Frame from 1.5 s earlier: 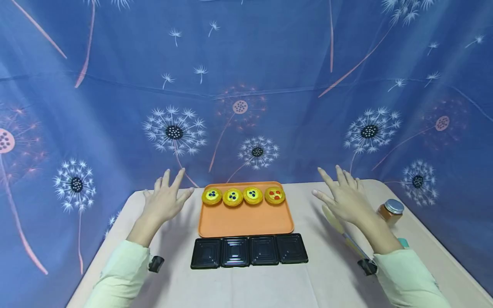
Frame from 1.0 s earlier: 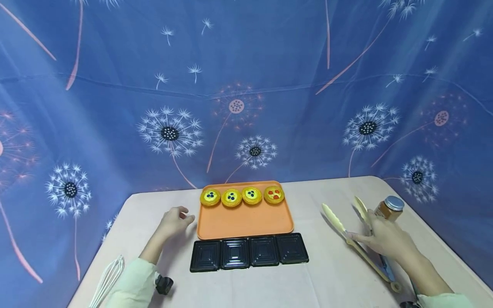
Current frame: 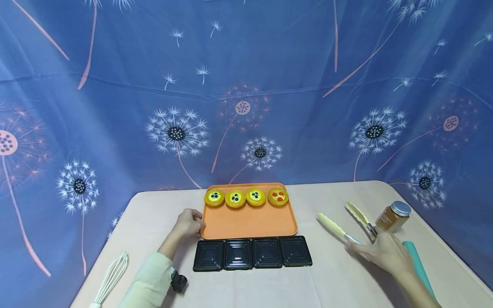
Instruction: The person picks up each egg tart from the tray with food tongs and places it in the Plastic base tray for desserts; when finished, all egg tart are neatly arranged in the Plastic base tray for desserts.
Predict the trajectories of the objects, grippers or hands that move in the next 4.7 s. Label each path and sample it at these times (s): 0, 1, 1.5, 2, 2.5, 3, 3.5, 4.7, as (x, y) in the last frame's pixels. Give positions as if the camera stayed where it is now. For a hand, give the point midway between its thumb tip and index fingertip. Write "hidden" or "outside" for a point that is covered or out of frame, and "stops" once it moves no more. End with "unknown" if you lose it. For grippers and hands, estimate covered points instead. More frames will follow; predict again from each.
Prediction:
cream-tipped food tongs: (362, 236) (314, 201) (305, 200) (306, 196) (311, 196) (323, 211) (331, 230) (331, 251)
egg tart with red fruit: (278, 198) (278, 198) (278, 198) (279, 193) (282, 192) (291, 206) (295, 226) (296, 246)
right hand: (370, 249) (320, 208) (309, 202) (309, 198) (315, 198) (330, 214) (338, 233) (338, 257)

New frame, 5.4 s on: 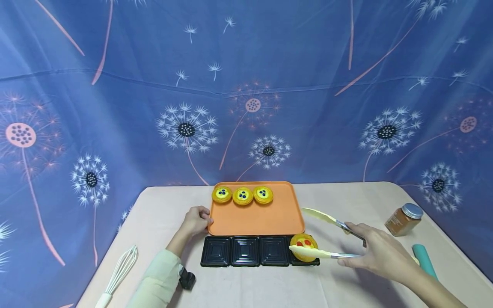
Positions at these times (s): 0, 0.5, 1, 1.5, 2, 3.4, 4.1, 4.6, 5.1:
cream-tipped food tongs: (347, 242) (334, 225) (308, 202) (295, 199) (293, 199) (296, 198) (305, 204) (312, 213) (313, 227)
blueberry egg tart: (263, 195) (263, 195) (263, 195) (263, 195) (263, 195) (265, 195) (269, 201) (272, 210) (273, 226)
right hand: (347, 244) (335, 225) (309, 203) (297, 200) (296, 200) (299, 199) (311, 207) (315, 217) (316, 230)

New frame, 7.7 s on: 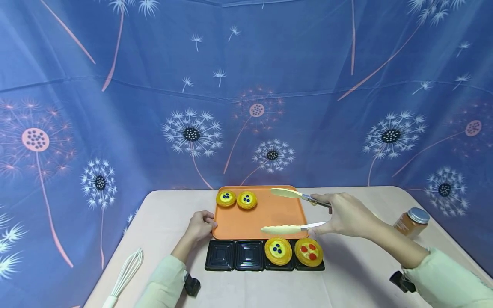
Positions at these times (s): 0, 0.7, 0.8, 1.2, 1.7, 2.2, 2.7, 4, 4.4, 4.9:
cream-tipped food tongs: (313, 213) (285, 199) (284, 198) (275, 203) (272, 201) (273, 199) (278, 197) (283, 230) (284, 237) (281, 244)
blueberry egg tart: (247, 200) (247, 200) (247, 200) (247, 200) (247, 200) (248, 197) (252, 195) (249, 233) (249, 240) (248, 249)
right hand: (316, 215) (288, 201) (286, 200) (278, 204) (274, 204) (275, 201) (279, 198) (286, 233) (286, 241) (284, 248)

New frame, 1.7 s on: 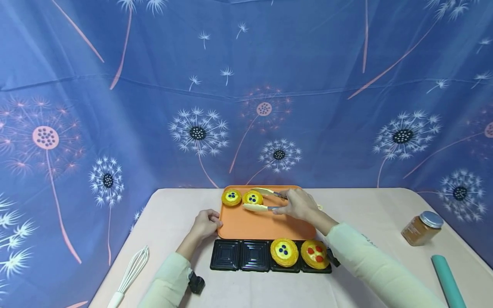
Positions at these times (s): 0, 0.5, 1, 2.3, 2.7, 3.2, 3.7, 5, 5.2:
cream-tipped food tongs: (278, 202) (279, 200) (285, 198) (290, 232) (291, 239) (287, 246) (286, 245) (285, 218) (279, 208)
blueberry egg tart: (253, 199) (254, 197) (258, 195) (254, 233) (255, 240) (254, 250) stops
right hand: (280, 205) (281, 201) (285, 199) (293, 235) (293, 243) (290, 249) (289, 250) (289, 221) (283, 210)

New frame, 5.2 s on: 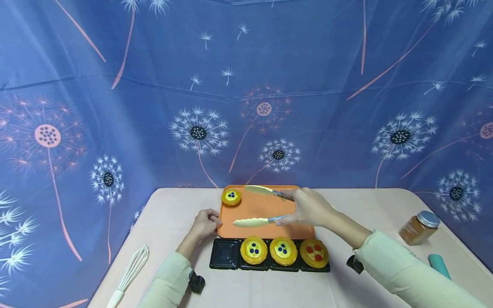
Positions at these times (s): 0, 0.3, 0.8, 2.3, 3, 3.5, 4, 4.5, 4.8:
cream-tipped food tongs: (279, 207) (272, 199) (265, 199) (253, 197) (259, 197) (264, 205) (260, 226) (257, 239) (256, 242)
blueberry egg tart: (231, 198) (231, 198) (231, 198) (230, 196) (234, 196) (235, 204) (225, 227) (222, 243) (224, 248)
right hand: (283, 210) (274, 200) (266, 200) (257, 205) (260, 199) (267, 210) (262, 230) (259, 243) (257, 247)

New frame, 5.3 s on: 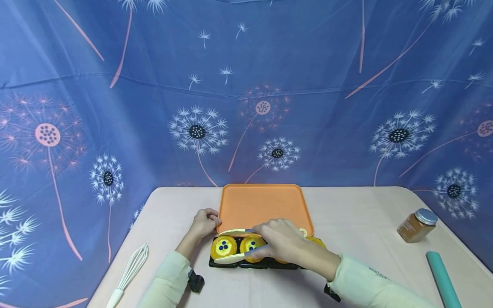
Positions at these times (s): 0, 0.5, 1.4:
cream-tipped food tongs: (254, 241) (253, 242) (328, 209)
right hand: (256, 247) (254, 246) (333, 211)

